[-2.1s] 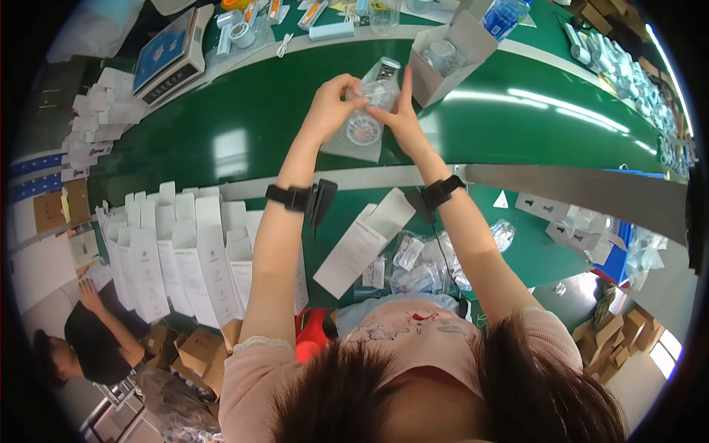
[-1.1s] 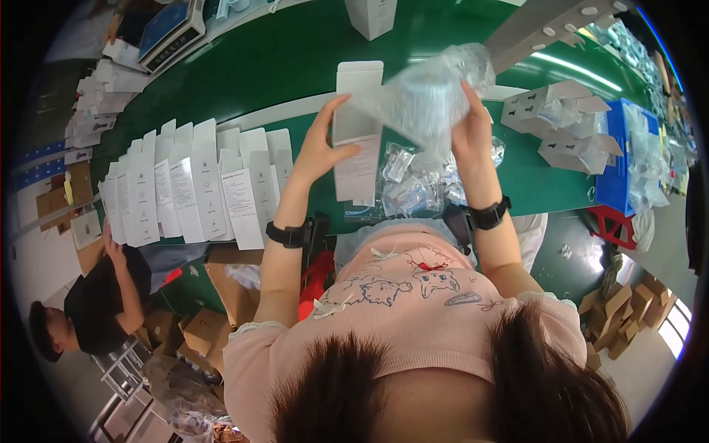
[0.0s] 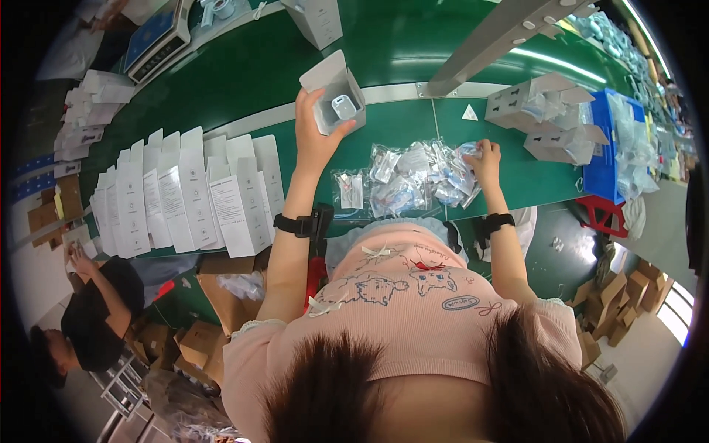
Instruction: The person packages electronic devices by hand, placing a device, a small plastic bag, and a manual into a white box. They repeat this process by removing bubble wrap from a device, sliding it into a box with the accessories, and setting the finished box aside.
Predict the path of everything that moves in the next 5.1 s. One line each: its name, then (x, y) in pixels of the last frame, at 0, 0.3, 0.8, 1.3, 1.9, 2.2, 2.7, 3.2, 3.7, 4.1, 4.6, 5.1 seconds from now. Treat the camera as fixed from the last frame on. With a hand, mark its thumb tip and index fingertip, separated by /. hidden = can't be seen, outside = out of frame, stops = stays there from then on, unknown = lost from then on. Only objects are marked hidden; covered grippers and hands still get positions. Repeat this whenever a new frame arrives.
bubble-wrapped handheld fan: (342, 107) (327, 102) (316, 97) outside hidden hidden hidden hidden hidden hidden hidden hidden
white product box: (335, 97) (333, 101) (312, 100) (280, 8) (243, 39) stops
small plastic accessory bag: (470, 151) (400, 111) (330, 102) hidden hidden hidden hidden hidden hidden hidden hidden hidden
three filled white boxes: (545, 119) (545, 119) (545, 119) (545, 119) (546, 115) (558, 109) (385, 99) outside (244, 36) stops
white product box: hidden hidden hidden hidden hidden hidden hidden (300, 193) (299, 186) (394, 113) (380, 82) (400, 82)
bubble-wrapped handheld fan: hidden hidden hidden hidden hidden hidden hidden (482, 2) (482, 2) (482, 2) (466, 9) (521, 80)
left hand: (349, 122)/(319, 103) (324, 113)/(316, 113) (303, 93)/(297, 93) (320, 18)/(317, 9) (510, 131)/(510, 85) (523, 123)/(515, 81) (331, 141)/(296, 82) (322, 25)/(298, 4) (293, 179)/(292, 149) (400, 146)/(413, 87) (390, 109)/(352, 72) (404, 117)/(383, 82)
right hand: (470, 154)/(477, 139) (419, 116)/(432, 108) (351, 132)/(345, 115) (577, 161)/(601, 164) (554, 146)/(560, 132) (548, 143)/(557, 126) (417, 151)/(446, 109) (383, 23)/(402, 5) (358, 126)/(356, 100) (388, 175)/(404, 92) (478, 23)/(478, 17) (530, 65)/(536, 51)

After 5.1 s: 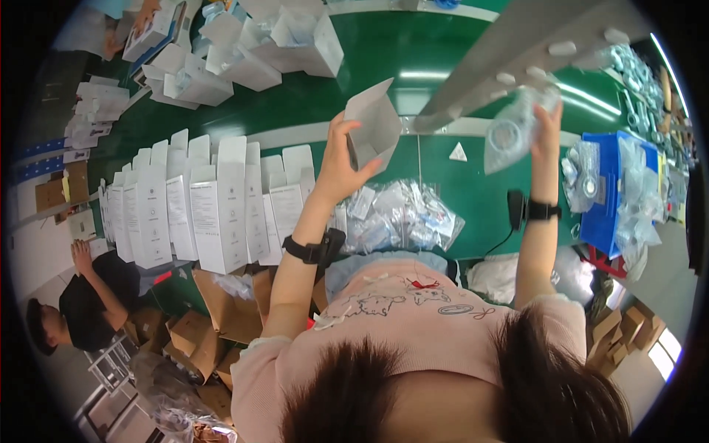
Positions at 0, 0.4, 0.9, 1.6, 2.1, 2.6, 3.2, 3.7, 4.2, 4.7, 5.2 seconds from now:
white product box: (371, 127) (370, 135) (360, 139) (358, 154) (356, 149) (324, 103) (304, 73) stops
bubble-wrapped handheld fan: (518, 125) (426, 138) (379, 142) (354, 172) (351, 161) (328, 109) hidden hidden hidden hidden hidden
small plastic accessory bag: hidden hidden hidden (351, 217) (351, 178) (332, 131) hidden hidden hidden hidden hidden
white product box: hidden hidden hidden (280, 219) (280, 219) (295, 211) (335, 183) (348, 168) (406, 179) (386, 156) (349, 152)
bubble-wrapped handheld fan: (584, 177) (584, 177) (584, 177) (584, 177) (584, 177) (584, 177) (584, 177) (571, 169) (522, 194) (392, 169) (351, 150)
left hand: (379, 160)/(356, 125) (394, 167)/(354, 143) (386, 172)/(344, 163) (354, 179)/(350, 168) (340, 162)/(335, 158) (308, 215)/(292, 185) (319, 172)/(306, 152) (331, 174)/(308, 137) (398, 204)/(374, 159) (390, 178)/(340, 156) (355, 167)/(329, 145)
right hand: (533, 105)/(544, 89) (437, 128)/(489, 128) (373, 143)/(382, 124) (373, 216)/(362, 209) (364, 194)/(356, 180) (337, 145)/(365, 81) (529, 170)/(529, 163) (564, 156)/(578, 141) (566, 176)/(562, 152) (413, 174)/(413, 149) (432, 204)/(434, 186)

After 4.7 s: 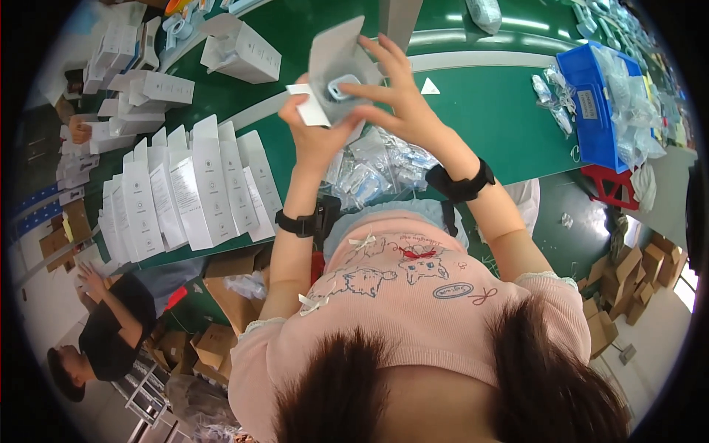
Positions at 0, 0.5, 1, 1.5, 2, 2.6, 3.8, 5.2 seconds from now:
white product box: (336, 80) (301, 92) (292, 96) (286, 97) (256, 89) (154, 95) stops
bubble-wrapped handheld fan: (342, 87) (307, 92) (300, 95) (299, 91) (283, 82) hidden hidden hidden
small plastic accessory bag: hidden (425, 162) (422, 150) (308, 114) (300, 101) hidden hidden hidden
pile of plastic accessory bags: (379, 169) (379, 169) (379, 169) (379, 169) (379, 169) (375, 172) (466, 106) (475, 103)
small bunch of bagged cables: (553, 100) (553, 100) (553, 100) (553, 100) (553, 100) (553, 100) (553, 100) (516, 91)
left hand: (357, 115)/(298, 100) (321, 115)/(290, 99) (300, 105)/(293, 101) (293, 101)/(290, 99) (276, 100)/(259, 91) (368, 211)/(368, 171) (474, 164)/(489, 140) (244, 173)/(211, 163)
right hand: (373, 98)/(364, 71) (416, 147)/(413, 128) (427, 126)/(419, 116) (340, 92)/(324, 92) (299, 104)/(296, 44) (367, 114)/(361, 94) (535, 97)/(544, 93) (471, 81)/(472, 67)

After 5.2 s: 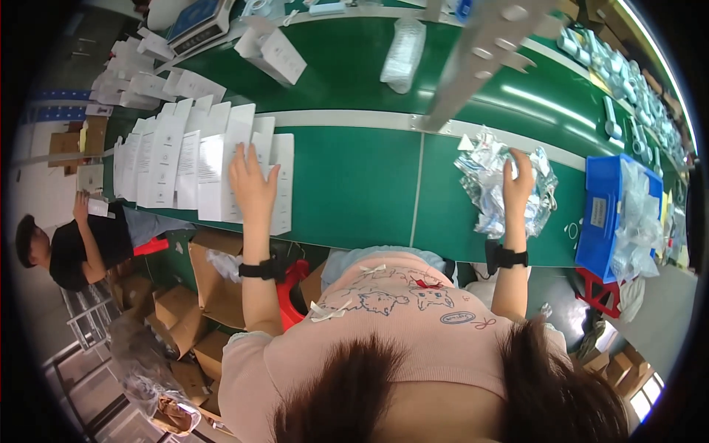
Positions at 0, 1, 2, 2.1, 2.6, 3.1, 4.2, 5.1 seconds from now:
pile of plastic accessory bags: (501, 184) (517, 194) stops
small bunch of bagged cables: (539, 188) (521, 173) hidden hidden hidden hidden hidden hidden
white product box: (253, 172) (273, 126) (383, 181) (389, 173) (386, 138) (370, 134) (356, 126) (358, 110)
bubble-wrapped handheld fan: (403, 54) (398, 128) (442, 127) (436, 131) (379, 143) (376, 134) (369, 128) (365, 126)
small plastic accessory bag: hidden hidden hidden hidden (501, 160) (408, 142) (380, 133) (372, 146)
left hand: (275, 165)/(249, 144) (319, 178)/(282, 134) (394, 185)/(378, 141) (399, 182)/(380, 143) (386, 167)/(358, 138) (363, 141)/(355, 140) (362, 132)/(354, 133) (256, 172)/(238, 144)
right hand: (505, 164)/(510, 152) (401, 106)/(424, 83) (474, 125)/(488, 119) (457, 132)/(481, 119) (497, 152)/(504, 146) (439, 150)/(443, 142) (398, 144)/(394, 139) (371, 161)/(385, 109)

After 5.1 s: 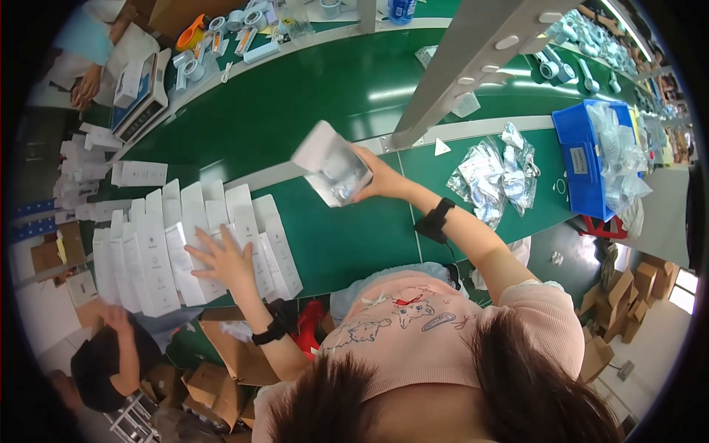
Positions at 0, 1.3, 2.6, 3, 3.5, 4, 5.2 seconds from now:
white product box: (332, 165) (174, 167) stops
white product box: (227, 246) (388, 207) (440, 169) (441, 174) (444, 175) (418, 162) (248, 147)
bubble-wrapped handheld fan: (452, 89) (451, 93) (445, 180) (435, 182) (434, 176) (406, 167) (238, 143)
small plastic accessory bag: hidden hidden (533, 149) (539, 146) (443, 186) (421, 173) (249, 149)
white product box: hidden hidden (318, 249) (318, 249) (318, 249) (306, 243) (364, 182)
bubble-wrapped handheld fan: hidden hidden hidden hidden (483, 106) (483, 106) (435, 102)
left hand: (244, 249)/(216, 229) (387, 201)/(370, 167) (427, 194)/(402, 177) (417, 184)/(409, 181) (410, 177)/(403, 174) (317, 246)/(293, 225) (382, 206)/(362, 165)
right hand: (354, 201)/(348, 144) (415, 93)/(426, 66) (516, 139)/(525, 124) (523, 133)/(529, 126) (440, 186)/(435, 179) (405, 189)/(411, 140) (453, 90)/(469, 78)

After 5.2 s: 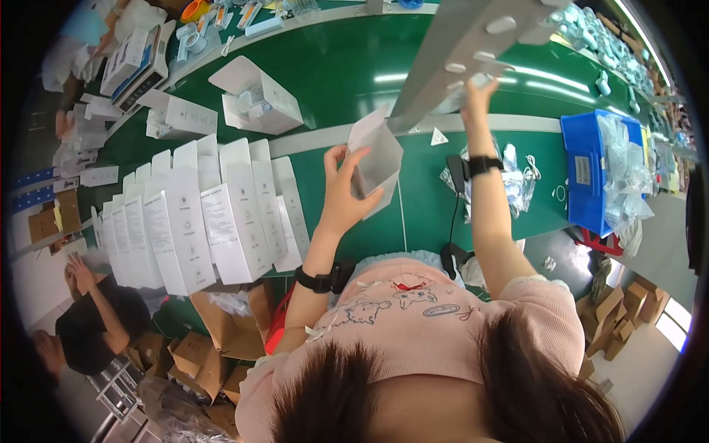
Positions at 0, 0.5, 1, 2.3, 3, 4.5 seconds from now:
white product box: (374, 161) (391, 196) (391, 200) (344, 232) (341, 164) (357, 169)
bubble-wrapped handheld fan: (460, 94) (428, 162) (442, 166) (435, 195) (377, 137) (359, 177)
left hand: (388, 188)/(375, 143) (402, 193)/(371, 166) (412, 200)/(380, 177) (367, 218)/(323, 212) (372, 187)/(331, 174) (346, 177)/(339, 175)
right hand: (481, 86)/(499, 78) (444, 145)/(496, 127) (458, 149)/(502, 117) (433, 204)/(471, 134) (380, 142)/(426, 105) (385, 185)/(382, 179)

